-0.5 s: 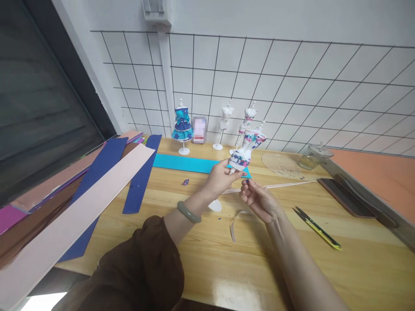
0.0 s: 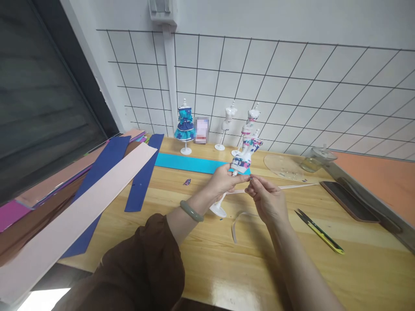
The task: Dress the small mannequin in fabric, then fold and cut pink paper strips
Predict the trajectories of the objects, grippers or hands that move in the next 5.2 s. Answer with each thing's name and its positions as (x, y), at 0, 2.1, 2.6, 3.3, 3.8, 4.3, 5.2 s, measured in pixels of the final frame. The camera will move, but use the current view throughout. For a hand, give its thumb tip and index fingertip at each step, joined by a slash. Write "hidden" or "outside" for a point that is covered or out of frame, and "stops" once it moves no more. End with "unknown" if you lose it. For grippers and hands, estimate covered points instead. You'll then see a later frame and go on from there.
small mannequin in floral fabric: (241, 163) (258, 162) (254, 162) (256, 168) (263, 175) (263, 177) (262, 179)
yellow and black thread snips: (320, 232) (320, 232) (320, 232) (316, 223) (277, 204) stops
left hand: (254, 177)/(245, 172) (270, 182)/(263, 176) (260, 178)/(252, 176) (258, 178)/(245, 161) (266, 185)/(255, 165) (270, 189)/(259, 170) (267, 188)/(248, 171)

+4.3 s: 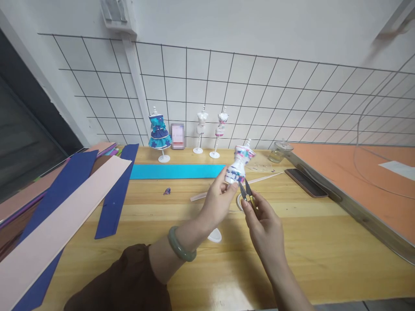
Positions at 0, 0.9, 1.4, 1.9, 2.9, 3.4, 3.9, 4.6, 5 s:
small mannequin in floral fabric: (235, 175) (235, 178) (228, 174) (234, 179) (235, 180) (232, 178) (237, 180) (240, 182) (250, 191)
yellow and black thread snips: (250, 198) (248, 199) (260, 195) (254, 193) hidden hidden hidden (286, 210) (289, 217)
left hand: (242, 186)/(232, 169) (239, 186)/(223, 171) (235, 182)/(220, 169) (237, 184)/(222, 171) (239, 186)/(225, 172) (237, 185)/(222, 171) (241, 188)/(227, 173) (242, 194)/(230, 173) (240, 201)/(245, 185)
right hand: (245, 201)/(248, 190) (243, 206)/(244, 195) (254, 199)/(255, 191) (250, 197)/(251, 192) unknown

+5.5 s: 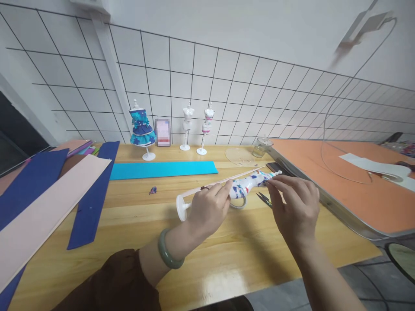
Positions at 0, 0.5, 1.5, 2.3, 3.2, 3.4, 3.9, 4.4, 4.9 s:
small mannequin in floral fabric: (238, 188) (236, 185) (174, 150) (177, 158) stops
left hand: (225, 197)/(232, 181) (225, 195)/(231, 180) (184, 155)/(184, 159) (184, 170)/(182, 165) (180, 177)/(179, 163) (171, 174)/(167, 167) (177, 185)/(174, 203) (201, 207)/(200, 190) (202, 222)/(203, 215)
right hand: (269, 187)/(269, 184) (266, 194)/(268, 194) (215, 202)/(213, 198) (212, 209)/(208, 209) (215, 200)/(213, 200) (221, 196)/(225, 207) (221, 197)/(218, 188) (216, 202)/(211, 196) (231, 191)/(226, 188)

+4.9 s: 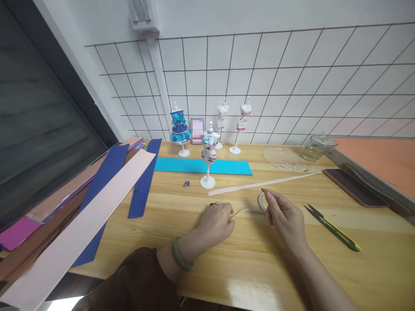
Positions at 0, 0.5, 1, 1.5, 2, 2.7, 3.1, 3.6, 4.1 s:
left hand: (232, 221)/(233, 215) (223, 211)/(233, 205) (223, 213)/(232, 199) (225, 214)/(233, 197) (225, 213)/(231, 196) (223, 211)/(231, 198) (226, 213)/(230, 202) (225, 207)/(226, 210) (190, 184)/(190, 179)
right hand: (267, 196)/(261, 192) (251, 205)/(251, 195) (252, 205)/(251, 192) (250, 208)/(249, 195) (252, 206)/(250, 197) (254, 205)/(251, 199) (252, 204)/(250, 204) (251, 205)/(251, 215) (251, 205)/(248, 198)

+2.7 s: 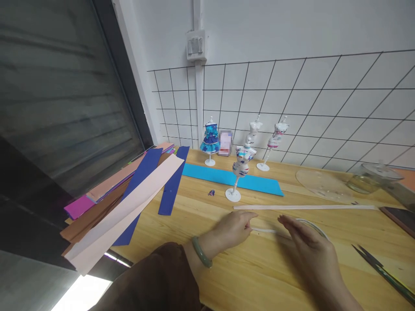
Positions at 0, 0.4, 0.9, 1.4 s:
left hand: (249, 228)/(259, 216) (253, 230)/(257, 220) (253, 224)/(253, 227) (215, 193)/(215, 188)
right hand: (287, 229)/(282, 221) (285, 227)/(281, 226) (283, 227)/(282, 239) (283, 228)/(278, 219)

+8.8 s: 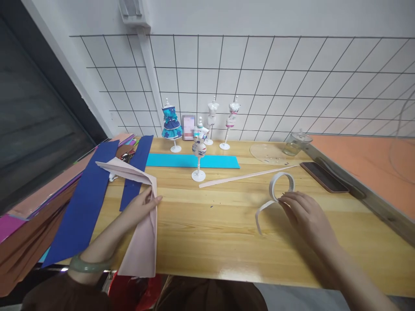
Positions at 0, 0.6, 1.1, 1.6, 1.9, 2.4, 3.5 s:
roll of white tape: (281, 187) (258, 192) (288, 199) stops
wide pale pink paper strip: (147, 206) (150, 193) (147, 207) (151, 203) (170, 200) (219, 205) (222, 199)
left hand: (162, 194)/(161, 186) (181, 202)/(181, 190) (133, 205)/(137, 201) (161, 214)/(156, 210) (185, 203)/(177, 201) (162, 194)/(165, 186) (174, 185)/(174, 182)
right hand: (283, 207)/(279, 202) (262, 210)/(256, 206) unknown

